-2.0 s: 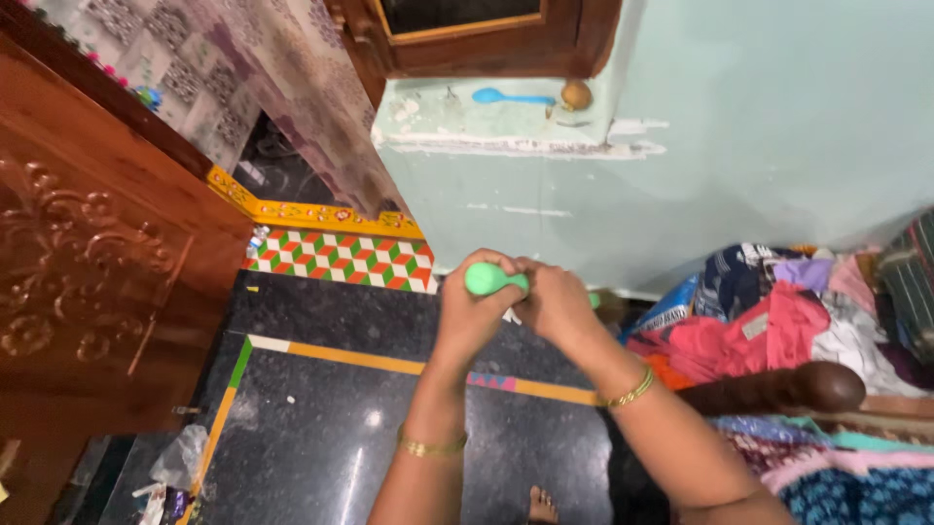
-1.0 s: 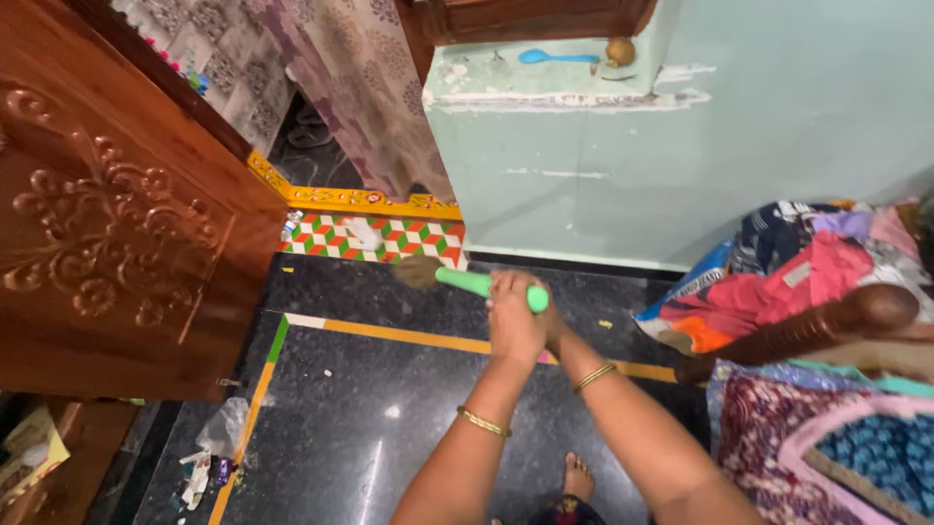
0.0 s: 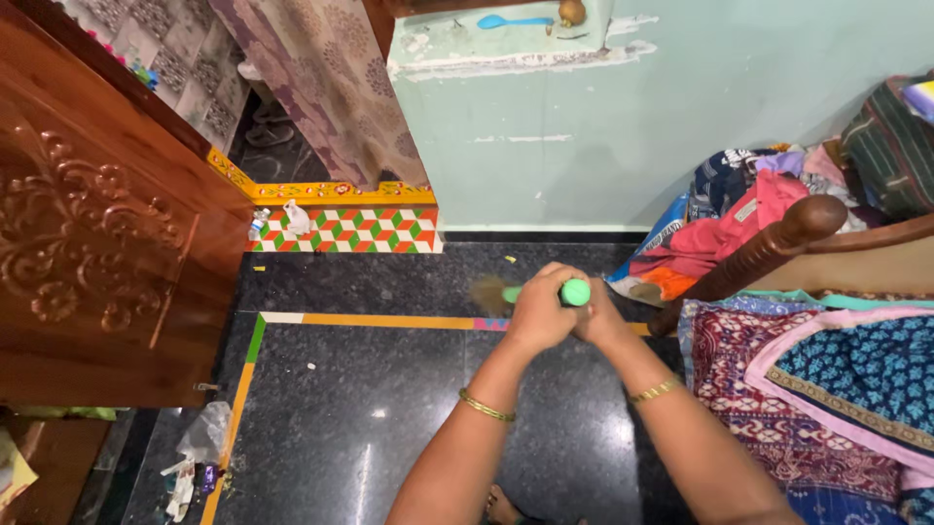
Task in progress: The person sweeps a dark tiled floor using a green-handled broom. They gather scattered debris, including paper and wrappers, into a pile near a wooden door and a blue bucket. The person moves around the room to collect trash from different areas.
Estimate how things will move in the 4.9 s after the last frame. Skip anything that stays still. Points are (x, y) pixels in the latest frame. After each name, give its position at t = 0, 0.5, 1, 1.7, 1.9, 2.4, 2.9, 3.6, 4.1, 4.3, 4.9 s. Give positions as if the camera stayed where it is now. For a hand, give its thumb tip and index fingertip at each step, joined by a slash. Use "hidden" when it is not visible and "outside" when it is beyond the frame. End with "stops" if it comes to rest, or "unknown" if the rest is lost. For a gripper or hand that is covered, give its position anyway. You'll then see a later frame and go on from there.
green-handled broom: (520, 295) (513, 341) (541, 310) (540, 256) (601, 245) (596, 207) (556, 227) (566, 221) (560, 210) (594, 232) (437, 236)
left hand: (587, 311)/(581, 285) (563, 339)/(563, 326) (566, 330)/(554, 316) (580, 288)/(590, 260) (602, 248)/(602, 216) (613, 202)/(603, 183) (564, 236)/(560, 223) (545, 244)/(514, 226) (573, 209)/(560, 186) (567, 239)/(552, 223) (484, 270)/(469, 261)
right hand: (554, 306)/(557, 296) (537, 341)/(539, 322) (539, 330)/(544, 320) (565, 271)/(561, 258) (607, 248)/(599, 233) (588, 223)/(591, 211) (545, 245)/(544, 227) (531, 234)/(527, 222) (536, 217)/(536, 196) (561, 246)/(559, 238) (451, 271)/(452, 269)

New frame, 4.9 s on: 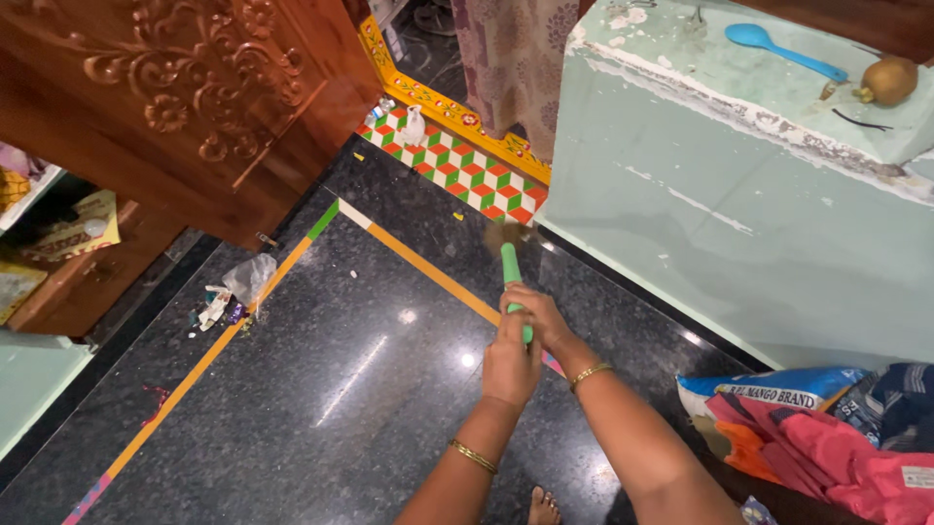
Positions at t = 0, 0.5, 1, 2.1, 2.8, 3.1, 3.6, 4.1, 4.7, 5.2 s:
green-handled broom: (511, 271) (630, 375) (475, 267) (530, 428) (439, 444) outside (344, 480) (311, 484) outside (286, 457)
small yellow scrap: (458, 216) (458, 216) (394, 206) (364, 159) stops
left hand: (538, 338)/(528, 318) (572, 359)/(560, 340) (505, 336)/(496, 311) (473, 460)/(474, 441) outside/(419, 509) outside outside outside outside outside
right hand: (504, 315)/(507, 312) (565, 357)/(569, 342) (485, 308)/(484, 303) (481, 429)/(479, 424) (424, 478)/(420, 472) (467, 505)/(462, 494) (349, 511)/(343, 511) (320, 484)/(305, 490) (276, 524)/(280, 513) (267, 497)/(266, 497)

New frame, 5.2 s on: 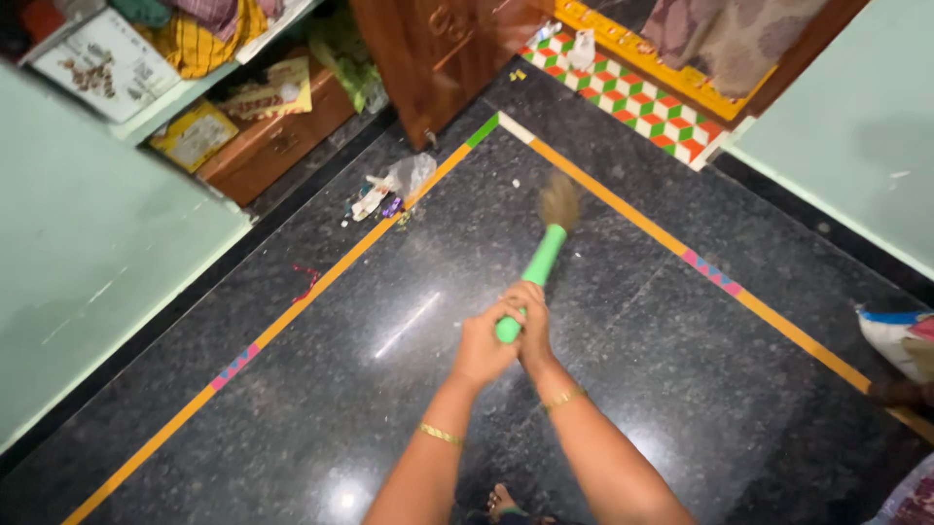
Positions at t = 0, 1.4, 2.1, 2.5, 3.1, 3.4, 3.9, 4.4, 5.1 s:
green-handled broom: (544, 257) (627, 174) (672, 92) (622, 41) (693, 46) outside outside outside outside
left hand: (519, 330)/(519, 314) (632, 212)/(630, 187) (665, 133)/(666, 121) (666, 79)/(669, 63) (705, 71)/(707, 58) (761, 33)/(772, 10) outside outside outside
right hand: (506, 301)/(507, 300) (613, 212)/(612, 202) (649, 139)/(651, 130) (631, 87)/(628, 81) (682, 84)/(678, 77) (726, 29)/(731, 14) outside outside outside

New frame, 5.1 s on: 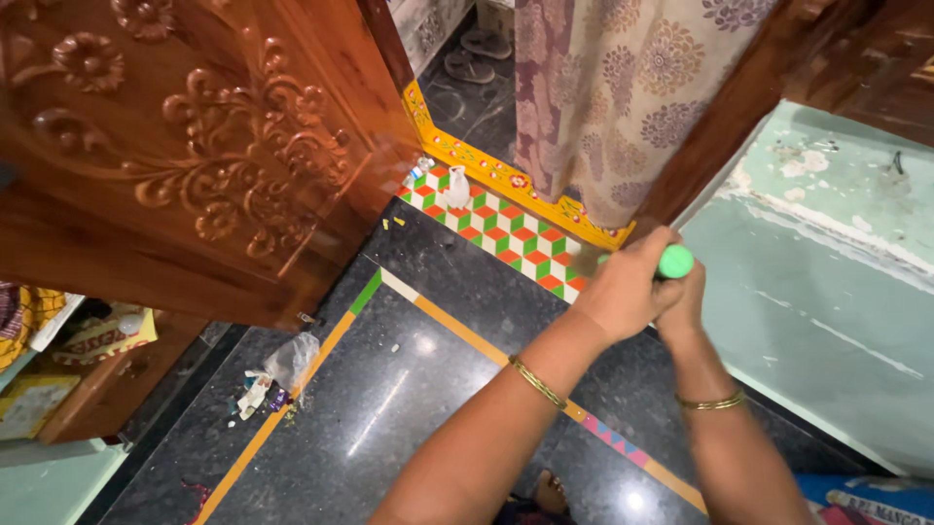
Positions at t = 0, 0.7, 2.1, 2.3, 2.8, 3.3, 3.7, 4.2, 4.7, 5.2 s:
green-handled broom: (657, 262) (556, 292) (417, 254) (501, 250) (450, 209) (515, 180) (412, 91) (463, 119) (430, 85) (449, 149)
crumpled white paper: (457, 188) (457, 188) (457, 188) (457, 188) (457, 188) (457, 188) (457, 188) (457, 188) (457, 188) (383, 212)
small blue and white wrapper: (419, 171) (419, 171) (419, 171) (419, 171) (419, 171) (419, 171) (419, 171) (419, 171) (419, 171) (361, 128)
left hand: (673, 282)/(667, 244) (562, 317)/(570, 295) (488, 304)/(486, 278) (510, 304)/(512, 277) (488, 256)/(489, 235) (509, 184)/(508, 156) (473, 139)/(462, 106) (464, 126)/(459, 116) (468, 141)/(465, 113) (508, 154)/(510, 128)
right hand: (632, 263)/(636, 253) (543, 298)/(548, 294) (455, 287)/(462, 271) (495, 287)/(503, 271) (457, 241)/(462, 234) (499, 187)/(506, 180) (438, 123)/(439, 117) (451, 153)/(458, 138) (440, 124)/(450, 120) (514, 163)/(511, 157)

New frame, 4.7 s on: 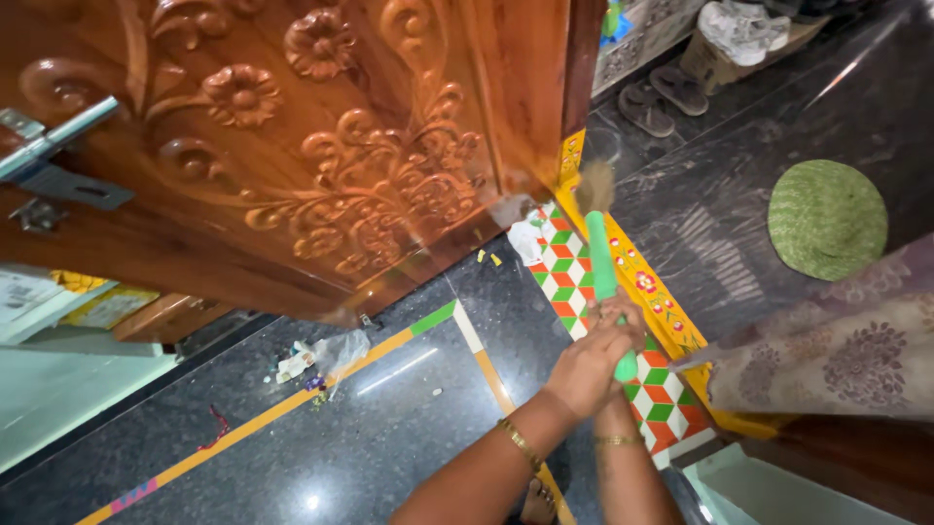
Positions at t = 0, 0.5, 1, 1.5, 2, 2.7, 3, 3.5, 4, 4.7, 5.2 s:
green-handled broom: (603, 265) (584, 337) (557, 307) (554, 300) (585, 336) (581, 328) (568, 342) (465, 391) (540, 461) (392, 514) outside
crumpled white paper: (525, 241) (469, 288) (460, 289) (432, 324) (325, 460) stops
small blue and white wrapper: (536, 217) (497, 257) (477, 264) (424, 298) (328, 434) stops
left hand: (617, 374)/(632, 346) (663, 441)/(685, 416) (626, 383)/(652, 343) (615, 403)/(629, 351) (683, 469)/(698, 411) (637, 434)/(652, 379) (610, 439)/(610, 380) (536, 458)/(536, 425) outside/(497, 510) outside outside
right hand: (588, 300)/(604, 309) (651, 380)/(651, 364) (628, 336)/(617, 323) (567, 352)/(572, 340) (588, 357)/(594, 345) (619, 359)/(623, 351) (578, 391)/(588, 387) (499, 446)/(510, 440) (541, 461)/(549, 468) outside outside

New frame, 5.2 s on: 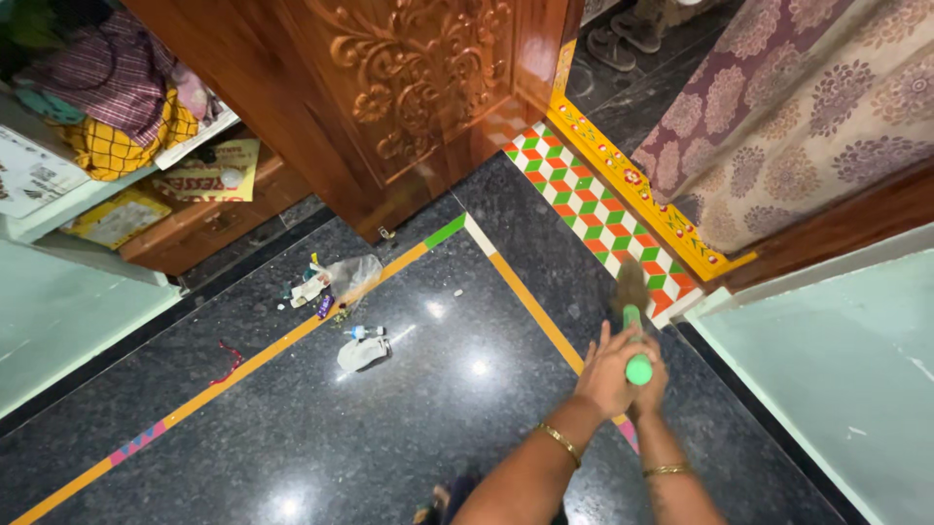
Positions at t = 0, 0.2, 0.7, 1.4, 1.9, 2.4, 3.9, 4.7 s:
green-handled broom: (632, 321) (599, 330) (413, 323) (470, 370) (332, 335) (400, 421) (208, 199) (223, 131)
clear plastic bag: (353, 276) (353, 276) (328, 292) (313, 303) stops
carved wooden door: (372, 80) (372, 80) (372, 80) (372, 80) (372, 80) (372, 80) outside outside
left hand: (634, 384)/(652, 359) (608, 381)/(617, 364) (471, 374)/(473, 347) (492, 424)/(487, 401) (363, 389)/(363, 369) (374, 445)/(375, 430) (174, 24)/(130, 20) outside
right hand: (625, 349)/(633, 331) (587, 354)/(593, 337) (430, 348)/(426, 330) (472, 404)/(469, 392) (349, 364)/(346, 352) (385, 428)/(379, 406) (239, 34)/outside (254, 39)/outside

